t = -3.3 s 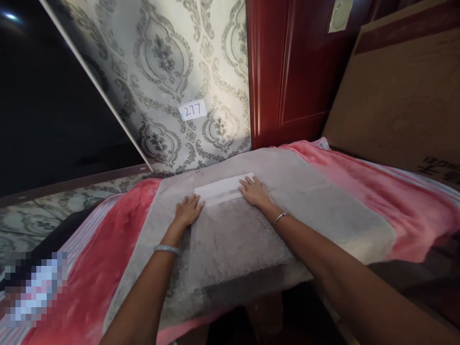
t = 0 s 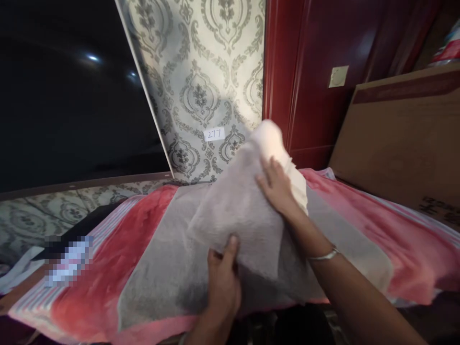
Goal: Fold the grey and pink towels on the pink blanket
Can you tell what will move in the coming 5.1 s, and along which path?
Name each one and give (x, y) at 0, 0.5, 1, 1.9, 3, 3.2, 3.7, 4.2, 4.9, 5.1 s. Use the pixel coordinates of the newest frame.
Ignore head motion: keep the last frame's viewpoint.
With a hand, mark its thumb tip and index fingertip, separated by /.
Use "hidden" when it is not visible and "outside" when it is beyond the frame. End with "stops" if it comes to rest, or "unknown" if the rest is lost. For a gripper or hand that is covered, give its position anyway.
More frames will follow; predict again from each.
grey towel with white striped border: (248, 213) (247, 244) (248, 242) (238, 227) stops
left hand: (236, 238)/(231, 231) (213, 262)/(211, 255) (198, 242)/(201, 237) (210, 195)/(209, 196) (243, 265)/(245, 246) (232, 268)/(237, 247) (203, 268)/(207, 251) (194, 269)/(199, 247) (190, 267)/(200, 253) (190, 266)/(198, 251)
right hand: (256, 179)/(260, 162) (249, 231)/(246, 217) (282, 219)/(283, 208) (266, 194)/(269, 183) (266, 264)/(260, 243) (266, 270)/(260, 245) (280, 264)/(266, 243) (285, 265)/(272, 237) (292, 267)/(274, 241) (289, 265)/(278, 238)

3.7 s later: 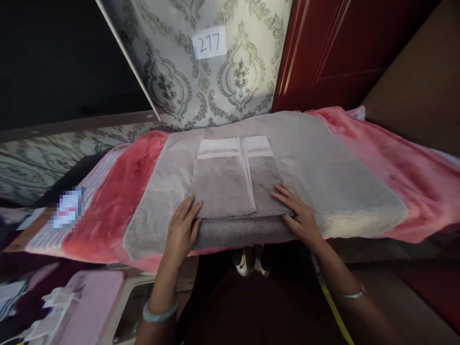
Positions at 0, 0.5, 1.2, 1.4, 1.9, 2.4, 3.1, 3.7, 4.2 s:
left hand: (199, 217)/(202, 202) (190, 218)/(194, 198) (185, 217)/(195, 204) (185, 216)/(193, 202) (185, 216)/(192, 202) (185, 213)/(193, 199) (183, 214)/(193, 201) (249, 215)/(252, 193) (249, 218)/(255, 201)
right hand: (281, 212)/(269, 193) (285, 213)/(276, 188) (292, 214)/(277, 191) (290, 213)/(283, 188) (290, 214)/(281, 189) (289, 213)/(278, 185) (288, 213)/(277, 187) (289, 170)/(281, 168) (269, 163)/(270, 153)

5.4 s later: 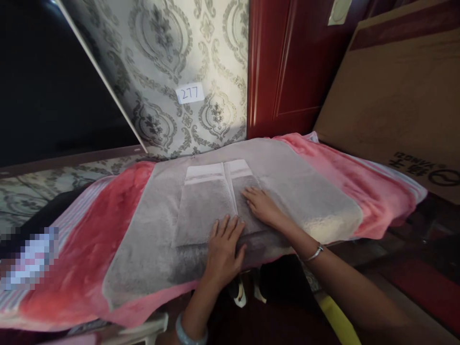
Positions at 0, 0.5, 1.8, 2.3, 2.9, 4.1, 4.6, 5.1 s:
left hand: (241, 241)/(244, 223) (176, 251)/(180, 229) (177, 234)/(181, 222) (221, 224)/(220, 208) (228, 236)/(230, 215) (234, 236)/(241, 222) (239, 242)/(242, 226) (242, 247)/(244, 232)
right hand: (248, 201)/(239, 192) (231, 217)/(224, 204) (230, 227)/(223, 214) (225, 194)/(217, 184) (217, 174)/(214, 169) (211, 187)/(208, 180) (213, 185)/(211, 178) (213, 179)/(213, 174)

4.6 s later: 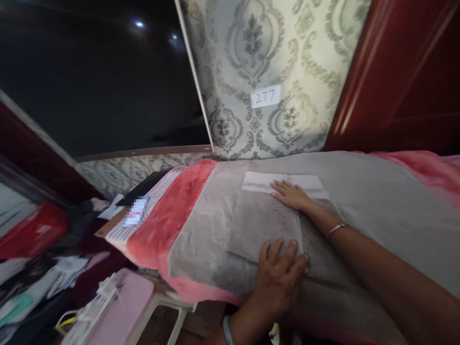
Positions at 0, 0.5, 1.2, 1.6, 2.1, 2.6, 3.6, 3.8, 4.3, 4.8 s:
left hand: (301, 275)/(308, 259) (302, 282)/(308, 265) (297, 274)/(305, 258) (275, 252)/(286, 246) (277, 251)/(281, 234) (275, 227)/(281, 220) (304, 200)/(304, 187) (306, 197)/(305, 184) (305, 195)/(305, 183) (321, 193)/(315, 179)
right hand: (272, 194)/(270, 185) (272, 187)/(271, 181) (280, 216)/(273, 202) (296, 247)/(288, 227) (300, 265)/(289, 243) (299, 264)/(289, 242) (297, 257)/(289, 238) (299, 259)/(289, 238) (314, 242)/(308, 219) (310, 246)/(303, 221)

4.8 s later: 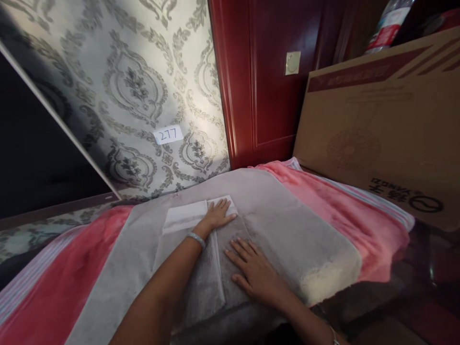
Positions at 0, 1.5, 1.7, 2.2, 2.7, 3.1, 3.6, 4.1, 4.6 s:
left hand: (235, 215)/(230, 202) (205, 222)/(206, 212) (205, 217)/(205, 208) (203, 213)/(205, 206) (180, 230)/(187, 223) (187, 234)/(191, 223) (190, 218)/(187, 211) (185, 233)/(184, 223) (179, 278)/(178, 255)
right hand: (233, 277)/(224, 252) (206, 313)/(190, 288) (209, 315)/(192, 287) (208, 313)/(193, 287) (194, 308)/(187, 288) (174, 332)/(164, 302) (174, 330)/(164, 300) (176, 326)/(168, 293) (203, 302)/(194, 278)

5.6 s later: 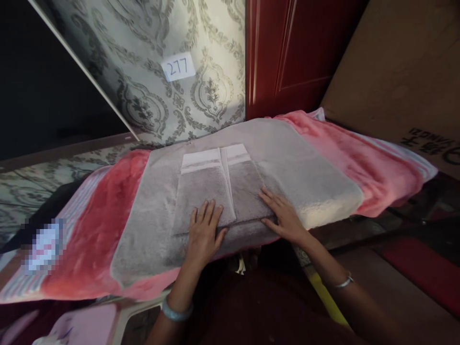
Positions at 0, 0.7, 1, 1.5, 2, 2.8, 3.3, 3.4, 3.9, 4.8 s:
left hand: (223, 227)/(222, 208) (221, 222)/(220, 205) (212, 218)/(220, 205) (221, 215)/(227, 203) (237, 216)/(239, 199) (217, 220)/(218, 202) (221, 226)/(223, 211) (223, 228)/(226, 214) (224, 224)/(232, 221) (226, 226)/(232, 221)
right hand: (262, 218)/(258, 193) (259, 201)/(252, 197) (261, 199)/(252, 195) (255, 195)/(245, 186) (231, 186)/(227, 173) (209, 168)/(209, 159) (221, 153)/(220, 153) (222, 153)/(220, 153) (222, 150)/(220, 152) (217, 152)/(217, 152)

